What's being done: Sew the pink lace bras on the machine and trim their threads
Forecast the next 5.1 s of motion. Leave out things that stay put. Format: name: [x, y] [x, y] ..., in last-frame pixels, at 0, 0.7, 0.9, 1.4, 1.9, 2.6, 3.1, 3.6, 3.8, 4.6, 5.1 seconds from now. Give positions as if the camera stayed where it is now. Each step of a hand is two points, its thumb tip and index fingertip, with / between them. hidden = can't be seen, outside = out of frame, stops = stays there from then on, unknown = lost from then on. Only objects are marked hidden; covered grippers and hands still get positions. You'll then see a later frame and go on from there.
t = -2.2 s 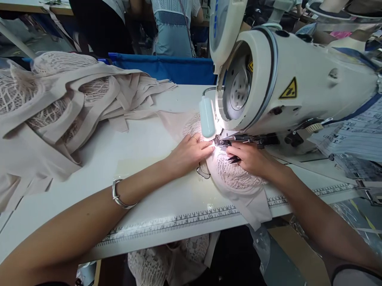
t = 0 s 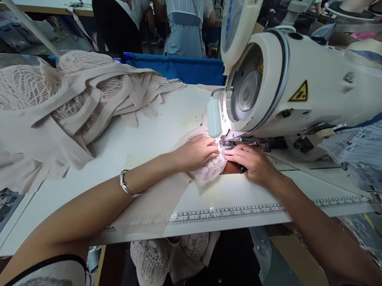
pink lace bra: [206, 163] [209, 161] [215, 161] [208, 153] [197, 144] [193, 141] [194, 141] [189, 135] [186, 134] [178, 130] [178, 130]
pink lace bra: [63, 110] [63, 110] [63, 110] [63, 110] [63, 110] [63, 110] [63, 110] [63, 110] [63, 110] outside hidden
left hand: [215, 152]/[215, 155] [217, 163]/[227, 165] [215, 161]/[222, 165] [214, 158]/[220, 160] [216, 157]/[211, 164] [217, 158]/[214, 150] [217, 166]/[223, 164] [211, 155]/[220, 155] [208, 153]/[219, 153] [117, 100]/[97, 77] outside
right hand: [241, 158]/[221, 158] [236, 158]/[223, 157] [233, 163]/[226, 164] [235, 161]/[224, 161] [234, 160]/[226, 164] [233, 161]/[224, 158] [236, 163]/[229, 168] [246, 159]/[227, 160] [247, 159]/[226, 158] [245, 159]/[227, 158] [237, 161]/[227, 166]

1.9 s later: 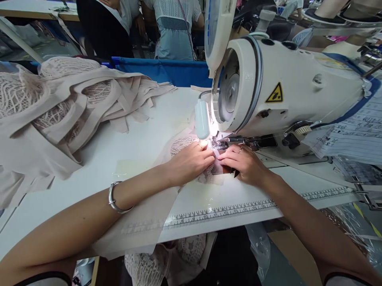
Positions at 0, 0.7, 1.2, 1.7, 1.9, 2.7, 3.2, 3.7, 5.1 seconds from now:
pink lace bra: [186, 147] [182, 144] [183, 144] [179, 139] [177, 138] [175, 126] stops
pink lace bra: [51, 117] [51, 117] [51, 117] [51, 117] [51, 117] outside hidden hidden [194, 224]
black thread snips: [235, 172] [235, 169] [239, 172] [236, 167] [235, 167] [236, 165] [234, 168] [235, 261] [218, 205]
left hand: [209, 159]/[205, 166] [209, 159]/[207, 152] [210, 167]/[216, 165] [204, 157]/[213, 156] [201, 155]/[212, 154] [105, 106]/[83, 84] outside [100, 188]/[127, 162] [192, 223]/[184, 233]
right hand: [226, 161]/[219, 165] [226, 161]/[217, 159] [228, 163]/[222, 169] [238, 159]/[220, 161] [239, 159]/[219, 159] [237, 159]/[220, 159] [230, 162]/[220, 167] [207, 267]/outside [200, 204]/[210, 211]

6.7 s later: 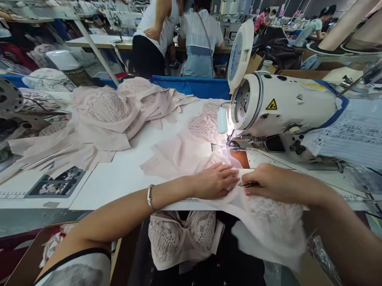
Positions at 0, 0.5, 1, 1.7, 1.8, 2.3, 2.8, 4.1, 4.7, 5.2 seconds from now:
pink lace bra: [239, 197] [237, 175] [235, 173] [234, 174] [234, 174] [235, 174] [234, 174] [233, 168] [231, 162] [232, 159]
black thread snips: [251, 184] [239, 153] [239, 157] [232, 161] [231, 163] [232, 162] [236, 161] [241, 168] [240, 162] [241, 163]
left hand: [231, 191]/[240, 183] [225, 158]/[227, 159] [232, 172]/[228, 157] [230, 171]/[229, 155] [230, 171]/[229, 154] [230, 169]/[228, 152] [224, 168]/[232, 164] [228, 165]/[228, 165] [229, 167]/[226, 160] [230, 166]/[227, 157]
right hand: [244, 189]/[251, 197] [232, 155]/[234, 156] [233, 157]/[239, 158] [233, 154]/[229, 156] [234, 155]/[228, 156] [236, 158]/[227, 152] [238, 160]/[228, 155] [247, 167]/[229, 152] [247, 160]/[229, 151] [245, 157]/[229, 154]

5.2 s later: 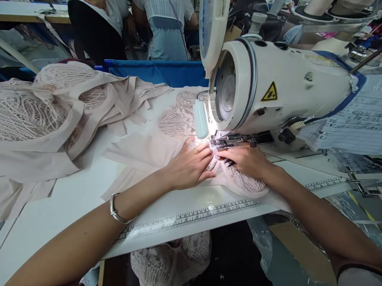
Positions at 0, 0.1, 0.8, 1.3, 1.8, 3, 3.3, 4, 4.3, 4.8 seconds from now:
pink lace bra: [175, 123] [175, 123] [175, 123] [175, 123] [172, 110] [58, 58] hidden outside outside hidden
pink lace bra: [220, 171] [220, 171] [221, 169] [218, 162] [219, 158] stops
black thread snips: [230, 163] [230, 162] [237, 171] [231, 160] [250, 152] [171, 140] [203, 176] outside outside [261, 263]
left hand: [217, 173]/[213, 158] [218, 173]/[214, 157] [217, 169]/[214, 161] [213, 163]/[212, 153] [181, 110]/[188, 116] outside unknown
right hand: [233, 155]/[215, 154] [234, 154]/[216, 153] [241, 157]/[222, 159] [236, 154]/[218, 152] [245, 148]/[244, 148] [171, 125]/[172, 135] [185, 175]/[183, 194] outside outside outside/[259, 270]

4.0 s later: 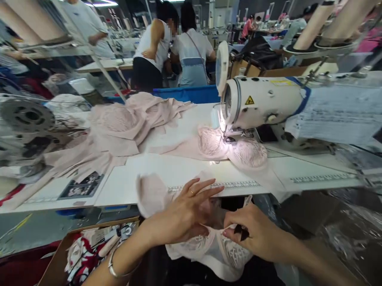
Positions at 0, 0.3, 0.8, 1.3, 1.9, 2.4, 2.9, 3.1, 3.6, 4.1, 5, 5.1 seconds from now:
pink lace bra: [209, 245] [227, 256] [225, 254] [211, 257] [236, 239] [227, 234] [225, 226] [226, 225] [231, 230] [237, 228] [246, 235] [247, 239]
black thread snips: [240, 231] [255, 233] [254, 209] [243, 232] [258, 239] [257, 235] [272, 227] [268, 220] [277, 220] [263, 225] [265, 218] [261, 218]
left hand: [210, 228]/[207, 230] [212, 234]/[195, 237] [209, 209]/[196, 219] [219, 205]/[206, 217] [240, 235]/[239, 229] [226, 223]/[222, 223] [206, 214]/[205, 216] [206, 212]/[205, 215] [219, 229]/[215, 215] [235, 223]/[232, 233] [242, 226]/[236, 222] [250, 230]/[244, 220]
right hand: [224, 231]/[230, 239] [239, 248]/[247, 249] [246, 220]/[255, 222] [235, 250]/[232, 241] [237, 234]/[237, 242] [243, 227]/[245, 236] [253, 218]/[261, 229] [251, 212]/[252, 211] [255, 225]/[261, 232] [245, 230]/[250, 223] [247, 219]/[255, 216] [244, 222]/[252, 217]

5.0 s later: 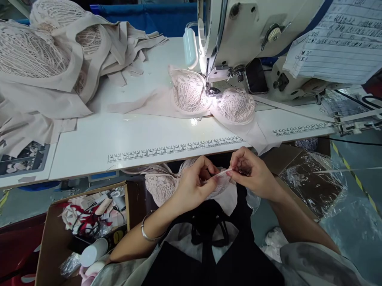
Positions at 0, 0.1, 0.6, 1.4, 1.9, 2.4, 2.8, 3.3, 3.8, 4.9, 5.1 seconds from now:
pink lace bra: [222, 187] [223, 189] [219, 189] [214, 188] [260, 221] [189, 181] [178, 180] stops
pink lace bra: [212, 103] [212, 103] [212, 103] [212, 103] [212, 103] [212, 103] [208, 103] [214, 111] stops
black thread snips: [244, 168] [240, 170] [236, 176] [232, 185] [224, 178] [219, 174] [231, 123] [231, 97] hidden [223, 109] [223, 109]
left hand: [220, 178]/[214, 176] [228, 181]/[222, 173] [226, 171]/[224, 176] [221, 168]/[219, 172] [220, 201]/[233, 174] [180, 176]/[174, 182] [201, 125]/[208, 115] [201, 106]/[201, 114] [197, 104]/[203, 105] [207, 114]/[209, 102] [201, 111]/[208, 101]
right hand: [225, 172]/[234, 168] [222, 175]/[230, 170] [238, 161]/[228, 172] [224, 193]/[229, 191] [329, 260]/[273, 207] [219, 173]/[221, 172] [225, 118]/[224, 114] [228, 98]/[224, 95] unknown

